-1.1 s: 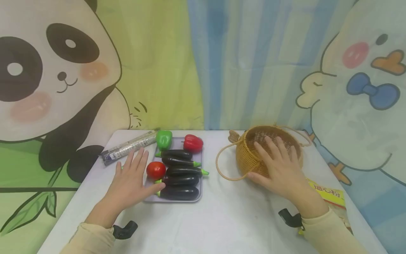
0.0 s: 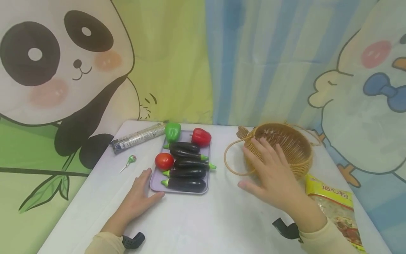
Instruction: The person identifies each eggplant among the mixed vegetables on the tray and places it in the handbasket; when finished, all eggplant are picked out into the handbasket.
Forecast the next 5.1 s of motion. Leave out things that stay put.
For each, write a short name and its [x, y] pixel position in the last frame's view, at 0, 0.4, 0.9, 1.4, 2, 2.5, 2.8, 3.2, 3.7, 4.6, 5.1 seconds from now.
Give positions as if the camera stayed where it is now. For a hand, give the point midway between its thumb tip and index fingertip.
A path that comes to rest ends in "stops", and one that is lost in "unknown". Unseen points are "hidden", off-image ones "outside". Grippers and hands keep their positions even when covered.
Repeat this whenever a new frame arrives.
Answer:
dark purple eggplant: [186, 185] [186, 185] [186, 185] [186, 185] [186, 185] [186, 185] [186, 185] [186, 184] [186, 185] [189, 183] [193, 180]
right hand: [240, 165] [234, 171] [222, 177] [209, 177] [199, 182] [197, 184] [196, 185] [195, 185] [195, 186] [200, 185] [205, 183]

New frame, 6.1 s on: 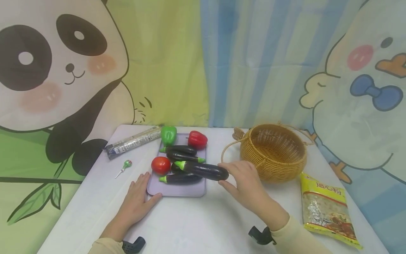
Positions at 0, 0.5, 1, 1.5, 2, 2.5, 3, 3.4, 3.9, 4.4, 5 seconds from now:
dark purple eggplant: [205, 170] [213, 165] [224, 157] [240, 150] [256, 144] [271, 142] [277, 141] [278, 143] [267, 154] stops
right hand: [218, 176] [226, 171] [237, 165] [252, 158] [269, 152] [282, 150] [288, 150] [288, 150] [289, 149] [263, 148] [231, 152]

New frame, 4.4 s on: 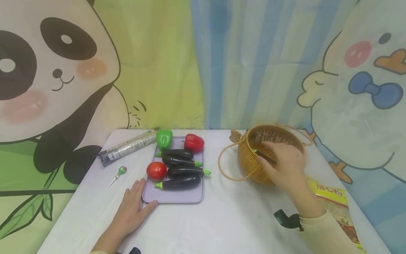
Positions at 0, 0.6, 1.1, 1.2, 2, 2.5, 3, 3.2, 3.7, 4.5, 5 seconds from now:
right hand: [260, 151] [228, 155] [212, 160] [209, 162] [192, 176] [189, 181] [190, 184] [190, 184] [193, 184] [196, 183] [200, 181]

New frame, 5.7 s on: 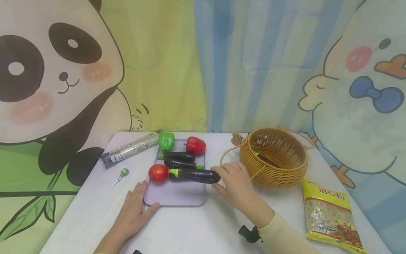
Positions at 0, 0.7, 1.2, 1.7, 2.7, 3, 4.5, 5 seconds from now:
dark purple eggplant: [198, 176] [207, 168] [218, 161] [227, 157] [257, 147] [265, 147] [272, 157] [272, 157]
right hand: [211, 178] [220, 172] [231, 167] [239, 164] [271, 154] [278, 155] [284, 152] [244, 155]

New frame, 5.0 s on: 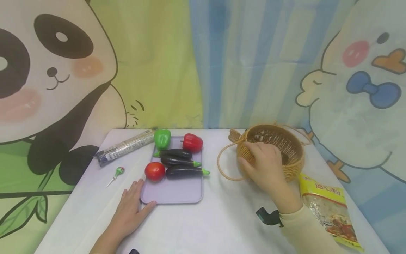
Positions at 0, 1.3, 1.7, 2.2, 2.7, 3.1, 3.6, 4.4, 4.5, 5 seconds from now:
dark purple eggplant: [183, 172] [183, 172] [183, 172] [183, 173] [183, 174] [184, 173] [187, 171] [208, 158] [211, 157] [225, 150]
right hand: [241, 152] [197, 169] [197, 172] [198, 174] [199, 174] [202, 174] [205, 171] [226, 163] [228, 162] [242, 159]

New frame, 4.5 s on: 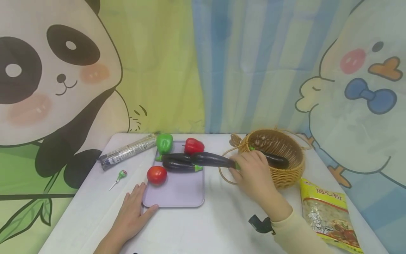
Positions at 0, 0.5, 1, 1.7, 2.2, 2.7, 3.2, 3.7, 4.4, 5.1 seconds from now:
dark purple eggplant: [212, 160] [226, 154] [239, 149] [258, 142] [263, 141] [268, 142] hidden hidden [258, 148] [258, 148]
right hand: [229, 165] [243, 162] [256, 158] [273, 151] [280, 151] [283, 150] [282, 148] [264, 144] [203, 154] [185, 166]

